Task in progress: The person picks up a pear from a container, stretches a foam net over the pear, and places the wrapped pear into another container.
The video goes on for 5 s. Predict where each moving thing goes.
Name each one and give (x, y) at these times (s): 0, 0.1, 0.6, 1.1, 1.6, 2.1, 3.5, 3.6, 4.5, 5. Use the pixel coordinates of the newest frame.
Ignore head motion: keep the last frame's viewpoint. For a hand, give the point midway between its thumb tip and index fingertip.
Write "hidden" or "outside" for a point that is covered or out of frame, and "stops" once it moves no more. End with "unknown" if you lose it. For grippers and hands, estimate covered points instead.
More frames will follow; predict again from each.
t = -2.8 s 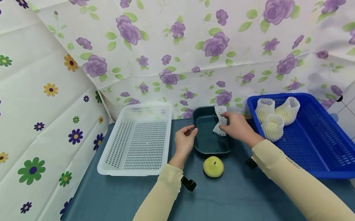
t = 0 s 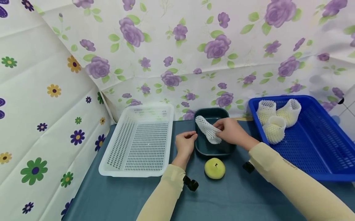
white foam net sleeve: (208, 130) (208, 129) (206, 125) (200, 123) (210, 131) (213, 135) (216, 147) (216, 150) (215, 165) (216, 165)
left hand: (194, 132) (193, 131) (194, 121) (194, 122) (205, 128) (206, 125) (205, 141) (206, 145) (204, 157) (203, 159)
right hand: (211, 130) (211, 129) (209, 127) (213, 126) (214, 121) (214, 126) (216, 142) (216, 146) (218, 161) (222, 163)

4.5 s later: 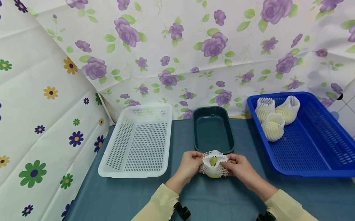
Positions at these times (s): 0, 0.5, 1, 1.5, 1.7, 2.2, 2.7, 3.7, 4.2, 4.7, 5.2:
left hand: (203, 156) (202, 158) (200, 158) (203, 157) (203, 159) (208, 165) (207, 165) (202, 162) (202, 164) (209, 167) (209, 167)
right hand: (217, 160) (221, 162) (222, 158) (217, 163) (216, 171) (211, 170) (212, 171) (222, 172) (219, 169) (214, 171) (212, 171)

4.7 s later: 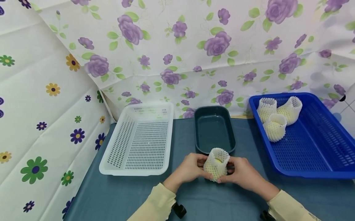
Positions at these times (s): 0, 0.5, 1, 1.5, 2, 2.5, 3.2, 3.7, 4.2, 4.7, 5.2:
white foam net sleeve: (216, 165) (216, 165) (213, 127) (212, 118) (211, 114) (213, 113) (211, 111) (205, 111) (211, 111) (203, 112) (216, 116)
yellow-green pear: (215, 169) (214, 169) (211, 137) (212, 127) (210, 121) (213, 119) (211, 116) (204, 115) (210, 115) (203, 116) (214, 121)
left hand: (211, 166) (210, 166) (198, 132) (199, 124) (198, 119) (200, 122) (196, 120) (195, 115) (195, 118) (196, 117) (201, 118)
right hand: (215, 170) (213, 170) (214, 136) (212, 127) (212, 125) (215, 122) (216, 123) (212, 126) (214, 117) stops

